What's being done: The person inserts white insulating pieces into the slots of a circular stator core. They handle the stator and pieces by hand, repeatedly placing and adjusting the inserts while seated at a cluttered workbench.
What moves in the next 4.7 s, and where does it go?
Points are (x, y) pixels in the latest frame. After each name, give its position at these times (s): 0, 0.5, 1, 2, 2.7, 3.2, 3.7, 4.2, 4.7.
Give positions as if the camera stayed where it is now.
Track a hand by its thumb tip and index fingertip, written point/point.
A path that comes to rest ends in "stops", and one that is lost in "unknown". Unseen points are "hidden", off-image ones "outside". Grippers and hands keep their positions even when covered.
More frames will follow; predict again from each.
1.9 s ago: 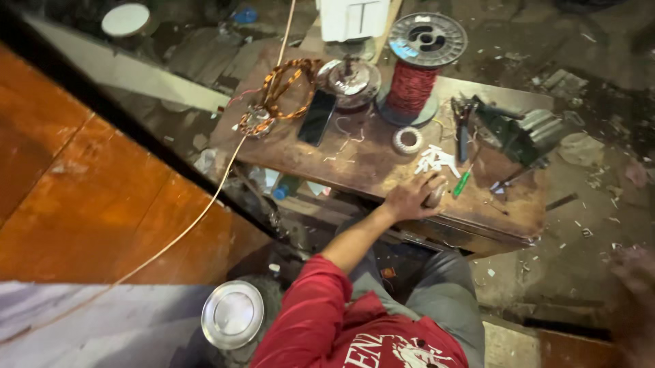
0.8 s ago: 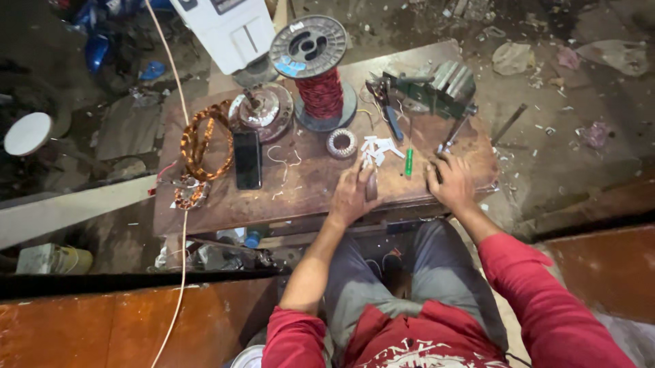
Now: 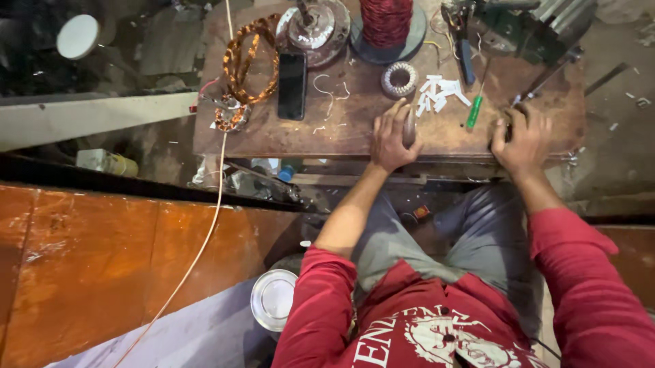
stator core with white inserts: (399, 79) (399, 79) (405, 87) (440, 140) (431, 140) (425, 133) (425, 131) (420, 134) (419, 134)
bare brown stator core: (408, 128) (404, 123) (408, 129) (379, 114) stops
pile of white insulating pieces: (440, 94) (430, 86) (441, 90) (468, 102) (468, 102) (468, 102) hidden hidden hidden
left hand: (419, 136)/(407, 105) (419, 133)/(404, 105) (428, 143)/(413, 113) (410, 122)/(391, 107) (422, 146)/(421, 129) (413, 139)/(413, 127) (413, 141)/(410, 125) (411, 143)/(412, 130) (412, 141)/(415, 134)
right hand: (501, 124)/(507, 114) (423, 113)/(423, 94) (431, 107)/(424, 90) (440, 147)/(436, 140) (436, 158)/(439, 154) (431, 154)/(436, 148) stops

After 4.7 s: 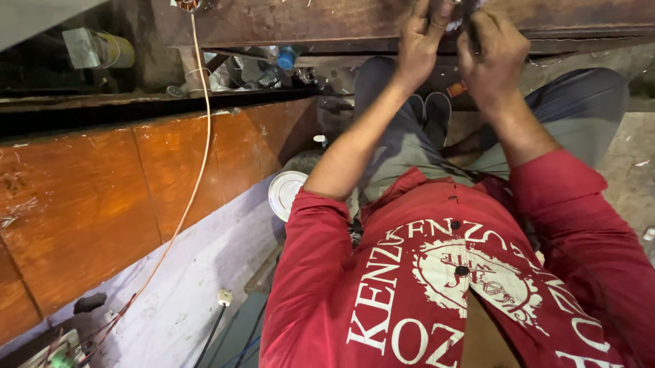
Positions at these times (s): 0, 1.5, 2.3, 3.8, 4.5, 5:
stator core with white inserts: (458, 8) outside outside outside stops
left hand: (446, 11)/outside (442, 5)/outside outside outside outside outside
right hand: (469, 34)/(474, 22) (473, 21)/(482, 8) (465, 32)/(467, 9) (480, 17)/(485, 4) (477, 15)/outside (484, 8)/outside

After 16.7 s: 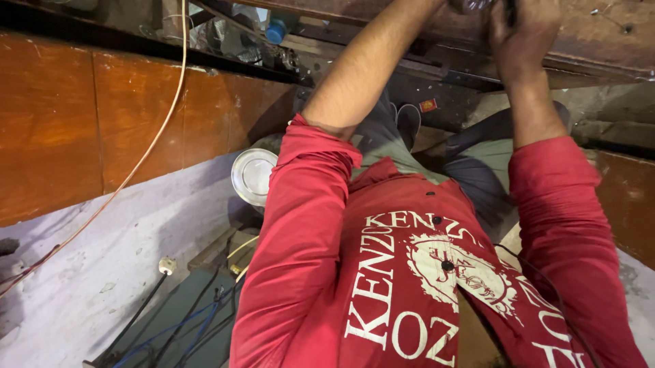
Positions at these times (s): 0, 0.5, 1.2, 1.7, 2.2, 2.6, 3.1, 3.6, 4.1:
stator core with white inserts: (473, 4) (479, 3) (486, 2) outside outside outside stops
right hand: (505, 11)/outside (506, 15)/(514, 6) (477, 23)/outside (508, 14)/outside (506, 8)/outside (521, 7)/outside (511, 14)/outside (505, 18)/outside (499, 18)/outside

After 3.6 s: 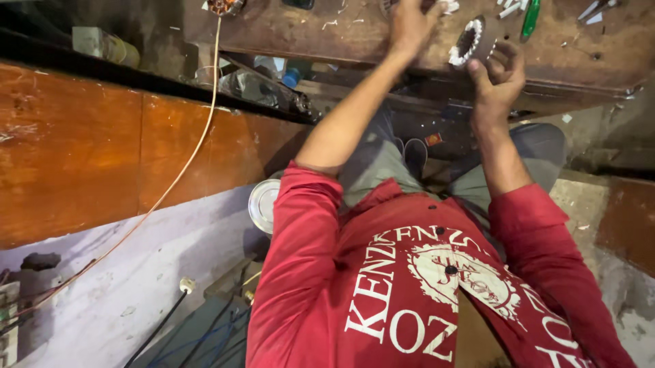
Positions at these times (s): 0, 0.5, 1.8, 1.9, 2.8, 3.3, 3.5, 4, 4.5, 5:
stator core with white inserts: (473, 43) (475, 42) (470, 44) (471, 43) (475, 52) (481, 48) (488, 53) (470, 50) (447, 64) (446, 69)
left hand: (444, 2)/outside (464, 44)/(458, 34) (442, 7)/(437, 8) outside/(437, 3) (444, 31)/(437, 21) (453, 16)/(441, 7) (471, 47)/(465, 47) (456, 52)/(450, 47) (431, 65)/(426, 60) (430, 71)/(428, 62)
right hand: (471, 64)/(497, 45) (465, 64)/(496, 45) (461, 69)/(492, 54) (462, 67)/(492, 52) (460, 76)/(494, 49) (464, 77)/(513, 41) (468, 75)/(505, 44) (474, 70)/(492, 48) (438, 97)/(458, 71) (436, 97)/(458, 77)

